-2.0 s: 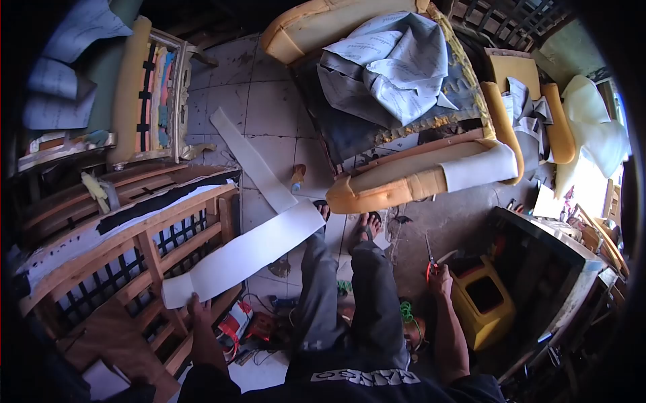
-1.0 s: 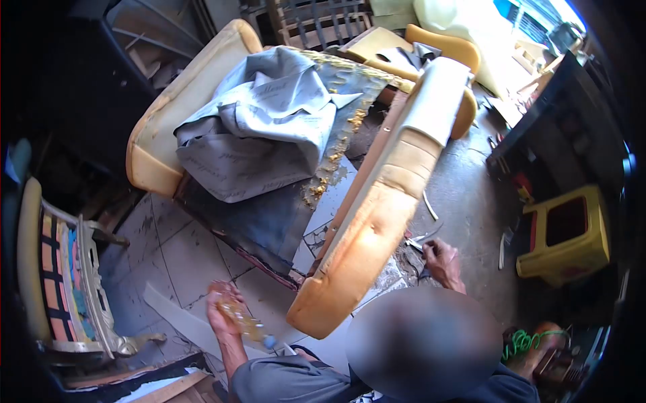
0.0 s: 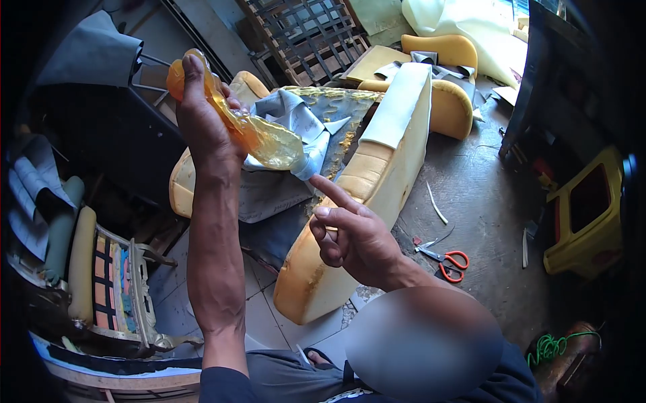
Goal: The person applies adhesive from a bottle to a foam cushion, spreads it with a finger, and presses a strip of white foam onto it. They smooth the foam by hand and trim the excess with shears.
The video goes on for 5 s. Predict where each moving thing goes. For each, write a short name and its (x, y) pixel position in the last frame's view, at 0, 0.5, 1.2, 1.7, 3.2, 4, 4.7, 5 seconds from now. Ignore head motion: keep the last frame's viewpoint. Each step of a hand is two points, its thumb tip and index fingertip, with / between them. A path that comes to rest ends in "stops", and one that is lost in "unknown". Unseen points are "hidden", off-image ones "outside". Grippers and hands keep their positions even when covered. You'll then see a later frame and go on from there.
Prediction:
crumpled plastic bottle of amber adhesive: (242, 126) (245, 127) (231, 148) (238, 159) (219, 182) (215, 188) (225, 195) (227, 196)
left hand: (182, 58)/(213, 81) (188, 51)/(213, 76) (171, 85)/(197, 104) (201, 95)/(197, 103) (180, 161)/(193, 161) (177, 155)/(197, 156) (191, 149)/(209, 154) (191, 148)/(212, 154)
right hand: (320, 211)/(314, 182) (321, 212)/(313, 180) (310, 224)/(304, 181) (325, 230)/(302, 183) (375, 175)/(354, 154) (291, 231)/(285, 193) (386, 159)/(368, 151) (390, 171)/(376, 157)

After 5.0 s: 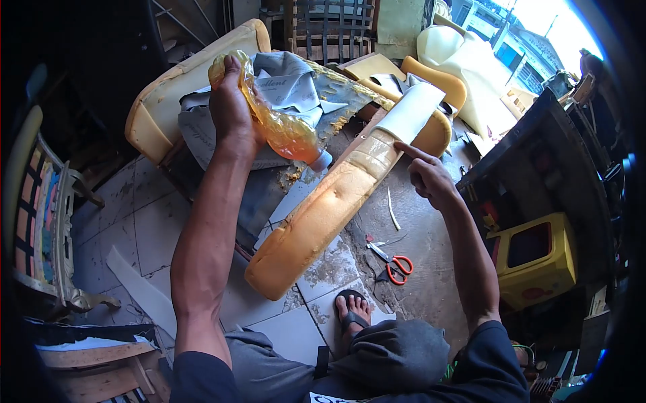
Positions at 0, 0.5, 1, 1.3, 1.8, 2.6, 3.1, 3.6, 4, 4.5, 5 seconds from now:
crumpled plastic bottle of amber adhesive: (268, 119) (265, 120) (268, 112) (266, 112) (260, 111) (249, 122) (217, 158) (203, 153) (215, 141) (209, 144) (202, 148)
left hand: (226, 52)/(245, 70) (217, 48)/(240, 67) (213, 45)/(240, 66) (214, 38)/(230, 52) (214, 39)/(225, 46) (195, 48)/(221, 69) (154, 69)/(184, 95) (151, 73)/(172, 97) (155, 64)/(182, 90) unknown
right hand: (405, 164)/(392, 148) (356, 253)/(333, 224) (352, 217)/(338, 174) (356, 200)/(333, 158) (351, 220)/(323, 195) (356, 252)/(341, 213) (310, 289)/(306, 244) (361, 237)/(353, 186) (386, 177)/(372, 154) (313, 270)/(284, 247) (291, 277)/(290, 213)

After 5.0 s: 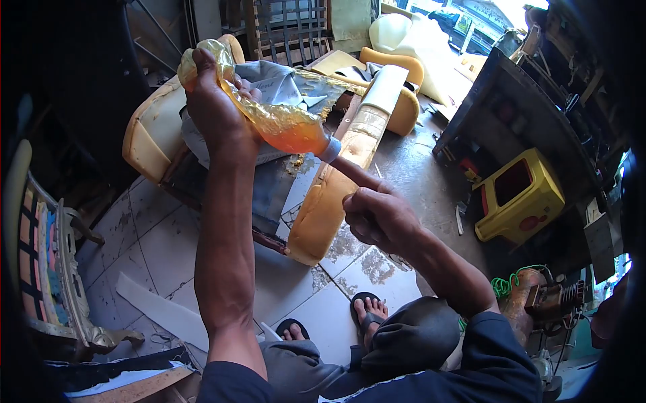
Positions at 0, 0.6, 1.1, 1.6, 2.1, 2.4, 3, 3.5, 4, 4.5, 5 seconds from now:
crumpled plastic bottle of amber adhesive: (260, 115) (258, 114) (267, 118) (258, 117) (255, 113) (250, 118) (247, 122) (253, 122) (270, 122) (257, 131) (250, 172)
left hand: (195, 49)/(224, 63) (196, 48)/(211, 63) (204, 49)/(227, 66) (189, 50)/(218, 67) (203, 45)/(207, 55) (199, 49)/(199, 54) (190, 55)/(207, 72) (197, 49)/(218, 68) (220, 52)/(243, 75) (210, 60)/(220, 76) (192, 106)/(215, 120)
right hand: (350, 202)/(331, 162) (373, 198)/(348, 165) (350, 240)/(324, 222) (328, 259)/(299, 245) (359, 196)/(319, 165) (356, 156)/(342, 142) (326, 264)/(296, 237) (369, 190)/(354, 157) (366, 205)/(343, 177) (357, 228)/(334, 194) (333, 286)/(311, 280)

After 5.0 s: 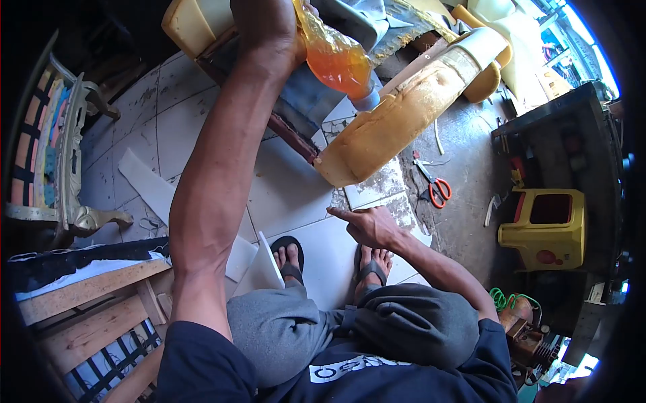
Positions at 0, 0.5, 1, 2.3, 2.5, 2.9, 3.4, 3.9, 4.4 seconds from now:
crumpled plastic bottle of amber adhesive: (321, 42) (308, 64) (296, 69) (289, 82) (291, 85) (275, 84) (271, 91) (260, 89) (254, 92)
left hand: outside outside outside/(263, 1) outside/(279, 11) outside/(278, 15) outside outside/(255, 23) outside/(238, 23) outside/(228, 11)
right hand: (354, 219)/(333, 202) (338, 200)/(331, 185) (360, 201)/(339, 178) (367, 207)/(352, 172) (361, 199)/(342, 180) (351, 204)/(336, 188) (356, 216)/(328, 157) (344, 206)/(344, 140) (338, 199)/(328, 166)

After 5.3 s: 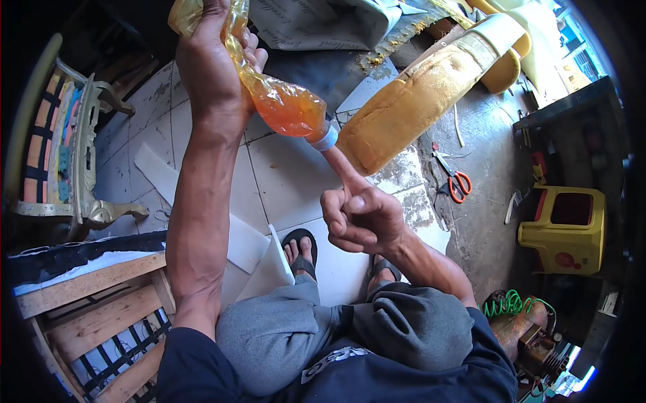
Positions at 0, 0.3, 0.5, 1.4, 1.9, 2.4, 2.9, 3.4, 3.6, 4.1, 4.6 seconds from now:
crumpled plastic bottle of amber adhesive: (258, 85) (249, 82) (240, 87) (256, 89) (239, 90) (218, 101) (236, 97) (232, 103) (233, 98) (235, 97) (240, 89)
left hand: outside/(230, 11) outside/(218, 20) (186, 7)/(208, 24) (202, 2)/(231, 27) (181, 8)/(205, 26) (144, 22)/(175, 36) (184, 16)/(205, 34) (181, 31)/(201, 50) (183, 32)/(204, 44) (186, 31)/(204, 40) (187, 19)/(214, 36)
right hand: (356, 202)/(318, 139) (356, 223)/(335, 143) (356, 200)/(346, 154) (351, 210)/(317, 145) (366, 201)/(348, 160) (347, 201)/(334, 179) (343, 224)/(313, 145) (341, 187)/(335, 153) (339, 184)/(330, 157) (346, 193)/(343, 165) (366, 199)/(354, 178)

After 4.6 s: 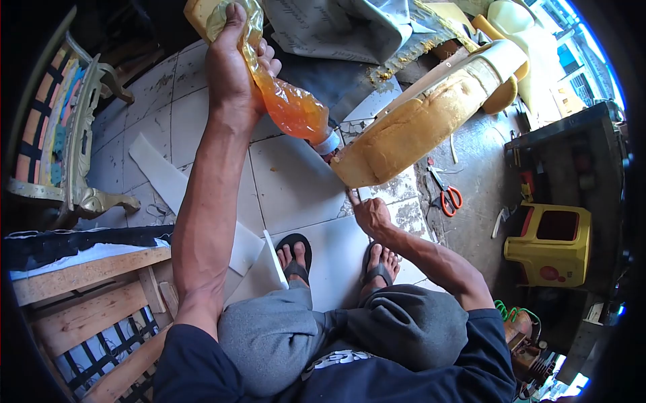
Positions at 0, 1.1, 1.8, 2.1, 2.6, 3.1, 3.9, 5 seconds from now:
crumpled plastic bottle of amber adhesive: (271, 87) (288, 70) (302, 71) (318, 64) (321, 62) (340, 59) (297, 42) (288, 52)
left hand: (230, 6)/(253, 29) outside/(269, 13) outside/(281, 15) outside/(294, 4) outside/(296, 6) outside outside (247, 13)/(276, 23)
right hand: (363, 208)/(353, 187) (398, 170)/(387, 129) (394, 215)/(380, 166) (428, 194)/(413, 121) (482, 132)/(472, 98) (436, 173)/(409, 115) (490, 90)/(461, 60) (486, 59)/(469, 63)

